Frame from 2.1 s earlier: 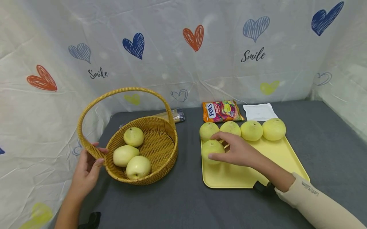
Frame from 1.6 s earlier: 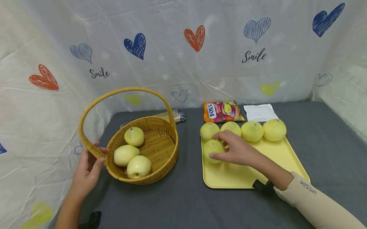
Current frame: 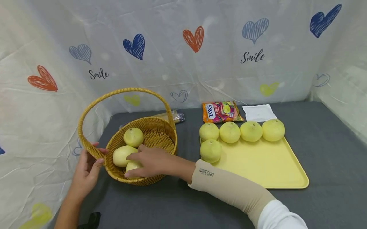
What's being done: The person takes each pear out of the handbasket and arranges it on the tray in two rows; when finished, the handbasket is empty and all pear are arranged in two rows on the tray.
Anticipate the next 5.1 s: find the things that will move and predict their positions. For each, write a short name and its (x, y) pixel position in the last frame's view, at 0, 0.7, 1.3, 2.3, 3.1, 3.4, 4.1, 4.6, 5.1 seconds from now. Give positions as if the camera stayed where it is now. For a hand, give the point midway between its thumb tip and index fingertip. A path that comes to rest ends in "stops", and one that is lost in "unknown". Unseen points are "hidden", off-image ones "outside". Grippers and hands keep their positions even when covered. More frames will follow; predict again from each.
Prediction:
yellow-green pear: (136, 168) (154, 158) (149, 155) (148, 153) (155, 149) (162, 148) (188, 149) (209, 151) (233, 150)
right hand: (125, 168) (146, 158) (142, 156) (142, 153) (147, 148) (154, 149) (181, 150) (204, 151) (227, 148)

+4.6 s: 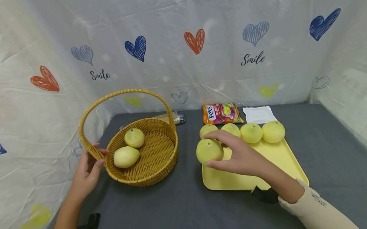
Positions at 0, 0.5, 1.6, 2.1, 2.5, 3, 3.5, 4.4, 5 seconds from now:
yellow-green pear: (209, 152) (233, 151) stops
right hand: (205, 152) (227, 149) (230, 151) (219, 144) (172, 146) (138, 161) (130, 158) (121, 157) (125, 162)

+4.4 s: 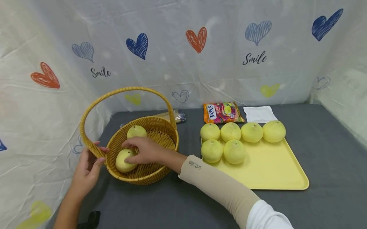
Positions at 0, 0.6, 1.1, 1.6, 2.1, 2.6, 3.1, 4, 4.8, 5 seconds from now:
yellow-green pear: (127, 160) (130, 160) (132, 157) (134, 159) (142, 159) (156, 162) (175, 160) (228, 147) (261, 146) (261, 150)
right hand: (122, 155) (125, 160) (127, 156) (128, 157) (136, 158) (150, 160) (171, 159) (226, 145) (259, 143) (258, 147)

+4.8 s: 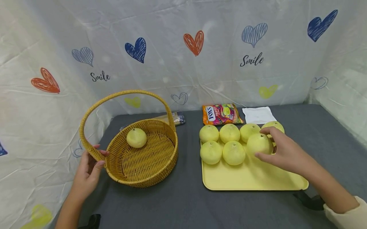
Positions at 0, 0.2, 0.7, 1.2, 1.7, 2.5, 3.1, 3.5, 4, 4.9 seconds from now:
yellow-green pear: (136, 138) (136, 138) (136, 138) (136, 138) (136, 138) (136, 137) (135, 140) (135, 141) (136, 144) (141, 145)
right hand: (257, 143) (257, 148) (254, 150) (242, 143) (183, 139) (137, 135) (131, 138) (132, 140) (131, 142) (137, 143)

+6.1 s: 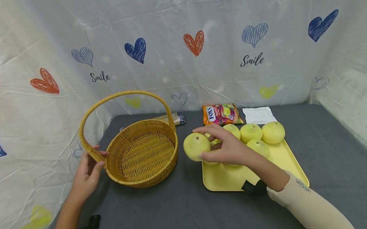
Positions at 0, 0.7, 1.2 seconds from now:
yellow-green pear: (197, 147) (253, 139) (281, 138)
right hand: (196, 144) (253, 135) (281, 135)

